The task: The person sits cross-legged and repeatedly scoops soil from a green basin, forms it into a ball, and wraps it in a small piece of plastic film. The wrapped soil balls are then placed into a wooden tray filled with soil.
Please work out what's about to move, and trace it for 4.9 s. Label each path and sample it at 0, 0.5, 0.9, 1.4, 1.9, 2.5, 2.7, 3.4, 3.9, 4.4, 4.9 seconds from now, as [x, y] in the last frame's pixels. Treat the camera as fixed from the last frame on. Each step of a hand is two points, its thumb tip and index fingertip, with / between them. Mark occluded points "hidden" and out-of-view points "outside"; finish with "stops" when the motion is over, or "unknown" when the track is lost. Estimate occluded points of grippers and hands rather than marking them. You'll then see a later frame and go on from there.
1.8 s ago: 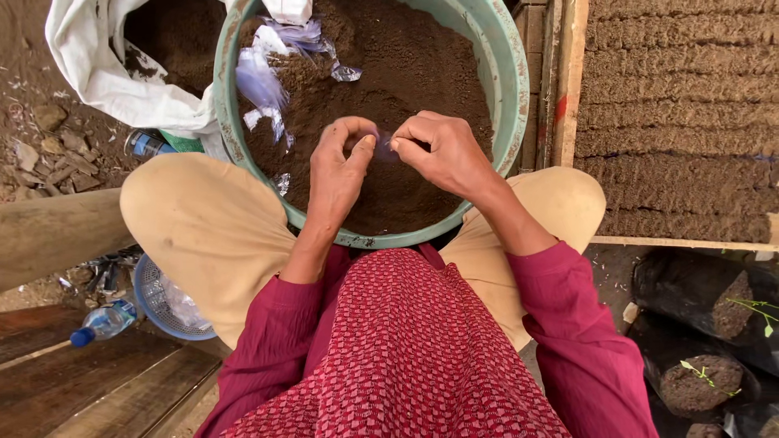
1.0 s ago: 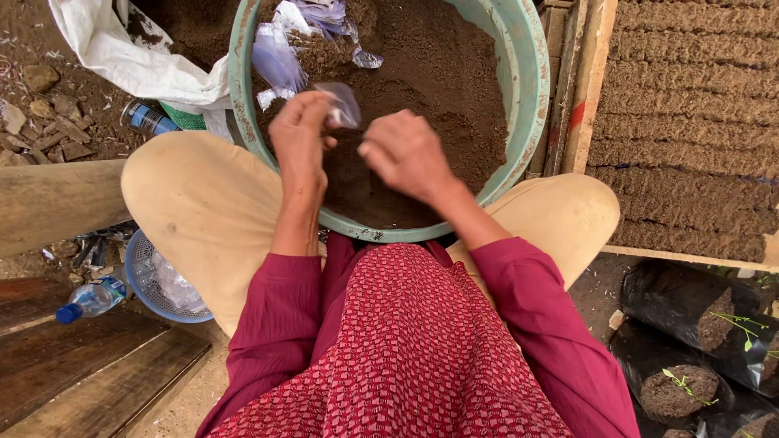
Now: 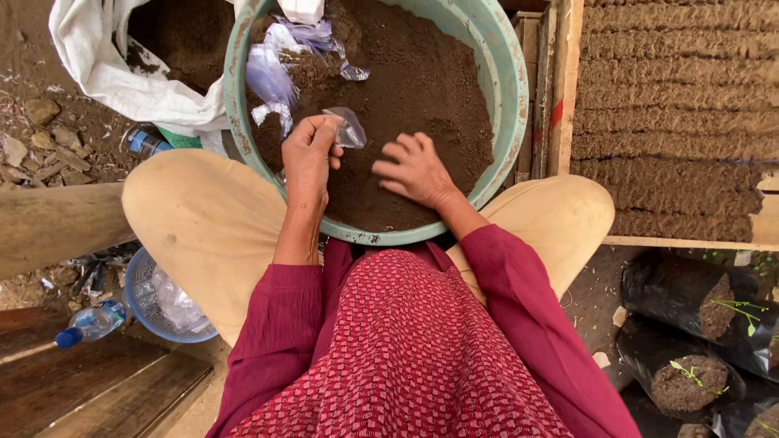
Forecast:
small clear purple plastic bag: [347, 128] [407, 153] [412, 162] [408, 164] [399, 155] [406, 145] [405, 141] [396, 140] [396, 152] [393, 142] [398, 147]
left hand: [333, 123]/[339, 121] [400, 145]/[401, 142] [404, 149]/[403, 159] [395, 162]/[390, 169] [397, 157]/[397, 144] [394, 138]/[400, 127] [396, 141]/[397, 124] [382, 131]/[387, 122] [386, 137]/[390, 129] [381, 131]/[382, 121] [390, 143]/[393, 132]
right hand: [375, 184]/[374, 166] [419, 140]/[434, 136] [448, 75]/[441, 90] [419, 95]/[410, 104] [411, 152]/[411, 145] [410, 139]/[411, 122] [406, 136]/[407, 116] [422, 145]/[420, 133] [408, 145]/[391, 125] [417, 158]/[414, 145] [410, 136]/[405, 120]

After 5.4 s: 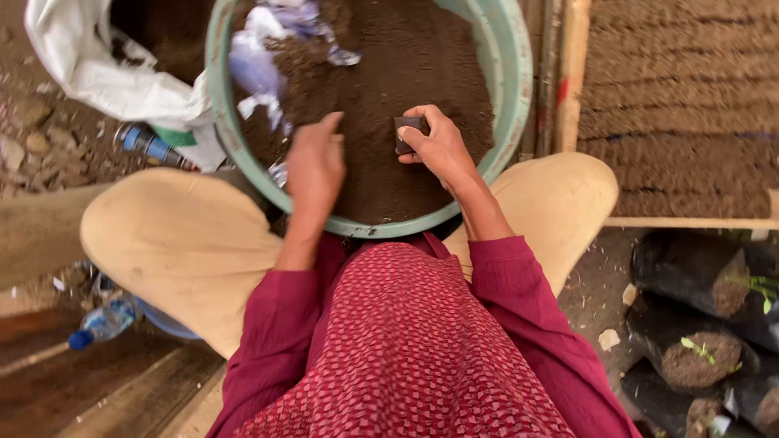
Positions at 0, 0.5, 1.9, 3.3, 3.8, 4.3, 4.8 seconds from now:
small clear purple plastic bag: [410, 133] [745, 138] hidden hidden hidden hidden hidden
small clear purple plastic bag: [279, 174] hidden [360, 125] [375, 149] [372, 133] stops
left hand: [336, 138]/[339, 115] [273, 168]/[258, 161] [345, 128]/[339, 100] [362, 141]/[368, 138] [364, 143]/[366, 142] [356, 134]/[364, 127] [364, 132]/[365, 131]
right hand: [402, 128]/[406, 116] [739, 139]/[746, 123] [362, 133]/[353, 111] [384, 145]/[381, 144] [372, 147]/[387, 155] [422, 104]/[403, 115] [432, 90]/[425, 101]

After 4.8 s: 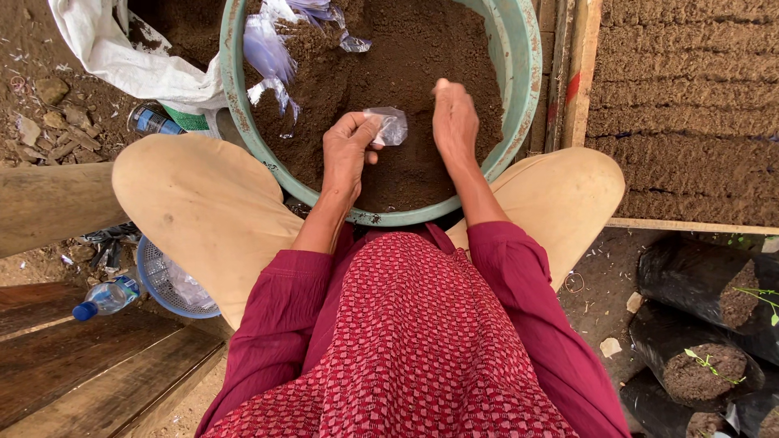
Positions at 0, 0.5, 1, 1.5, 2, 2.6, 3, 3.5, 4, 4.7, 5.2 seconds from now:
small clear purple plastic bag: [387, 127] [395, 130] [397, 138] [386, 128] [385, 124] [369, 116] [375, 122] [391, 115] [666, 103] hidden hidden
small clear purple plastic bag: hidden hidden hidden hidden hidden hidden hidden hidden hidden [284, 93] [373, 92]
crumpled shiny plastic film: hidden hidden hidden hidden hidden hidden hidden hidden hidden [280, 93] [366, 81]
left hand: [377, 119]/[379, 119] [388, 123]/[389, 122] [387, 135]/[378, 144] [379, 130]/[383, 129] [367, 112]/[377, 105] [355, 105]/[359, 92] [367, 113]/[373, 104] [375, 118]/[381, 105] [280, 96]/[280, 91] [257, 96]/[258, 92] [362, 91]/[359, 87]
right hand: [447, 80]/[440, 92] [407, 108]/[425, 109] [418, 34]/[400, 43] [394, 97]/[374, 97] [392, 110]/[382, 106] [392, 112]/[385, 99] [388, 113]/[378, 105] [380, 112]/[386, 101] [651, 109]/[656, 93] [776, 231]/outside [708, 99]/[703, 85]

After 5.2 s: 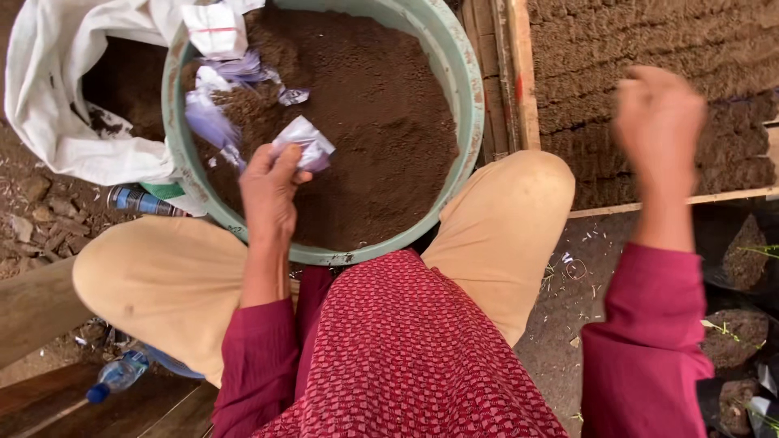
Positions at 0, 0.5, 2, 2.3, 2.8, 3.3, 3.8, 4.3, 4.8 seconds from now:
small clear purple plastic bag: [308, 148] [318, 163] [343, 173] [340, 172] [334, 166] [342, 177] [341, 167] [340, 161] [335, 158]
crumpled shiny plastic film: [299, 139] [312, 145] [235, 173] stops
left hand: [297, 150]/[294, 146] [307, 153]/[304, 152] [335, 150]/[327, 140] [329, 147]/[340, 169] [321, 154]/[325, 144] [333, 153]/[338, 154] [334, 153]/[335, 149] [324, 148]/[328, 146] [316, 163]/[311, 153]
right hand: [637, 86]/[631, 71] [343, 154]/[333, 156] [345, 153]/[350, 168] [342, 150]/[353, 171] [340, 157]/[353, 163] [344, 153]/[343, 158] [344, 153]/[345, 155] [354, 139]/[347, 143] [346, 153]/[355, 156]

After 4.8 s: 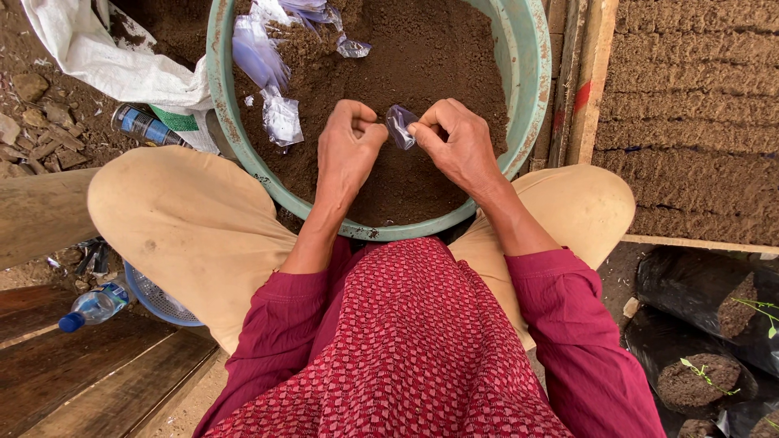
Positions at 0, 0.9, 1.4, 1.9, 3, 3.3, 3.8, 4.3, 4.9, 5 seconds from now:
small clear purple plastic bag: [400, 127] [397, 127] [384, 129] [381, 133] [381, 127] [381, 127] [381, 129] [381, 131] [379, 132] [373, 128]
left hand: [378, 128]/[373, 116] [390, 122]/[393, 121] [377, 130]/[381, 128] [372, 124]/[376, 126] [367, 128]/[365, 112] [369, 127]/[375, 123] [365, 129]/[371, 125] [371, 133]/[371, 121] stops
right hand: [414, 124]/[423, 130] [409, 88]/[413, 116] [406, 111]/[414, 117] [397, 41]/[392, 36] [390, 111]/[390, 113] [415, 111]/[408, 115] [403, 120]/[413, 133] [418, 48]/[403, 65] [386, 111]/[374, 104] [387, 134]/[384, 114]

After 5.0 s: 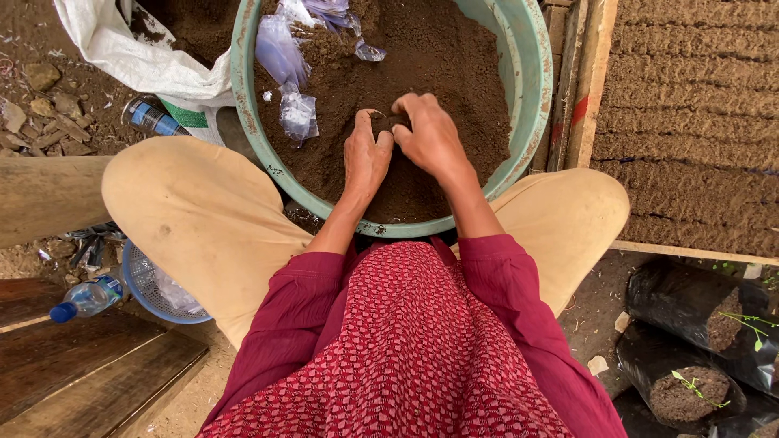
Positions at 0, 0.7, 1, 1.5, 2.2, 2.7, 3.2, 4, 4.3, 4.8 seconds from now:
small clear purple plastic bag: [385, 127] [407, 119] [407, 125] [411, 129] [386, 122] [385, 121] [386, 136] [385, 128] [393, 130] [465, 120]
left hand: [380, 133]/[377, 117] [387, 120]/[388, 108] [399, 130]/[401, 117] [394, 122]/[402, 108] [369, 109]/[377, 96] [370, 110]/[378, 98] [377, 118]/[383, 107] [375, 116]/[379, 108] [385, 122]/[388, 111] [328, 97]/[329, 78]
right hand: [398, 132]/[396, 113] [424, 109]/[414, 100] [422, 112]/[414, 105] [421, 114]/[413, 110] [407, 142]/[407, 106] [414, 125]/[412, 109] [399, 128]/[380, 112] [411, 117]/[402, 103] [408, 113]/[404, 97] [458, 115]/[464, 96]

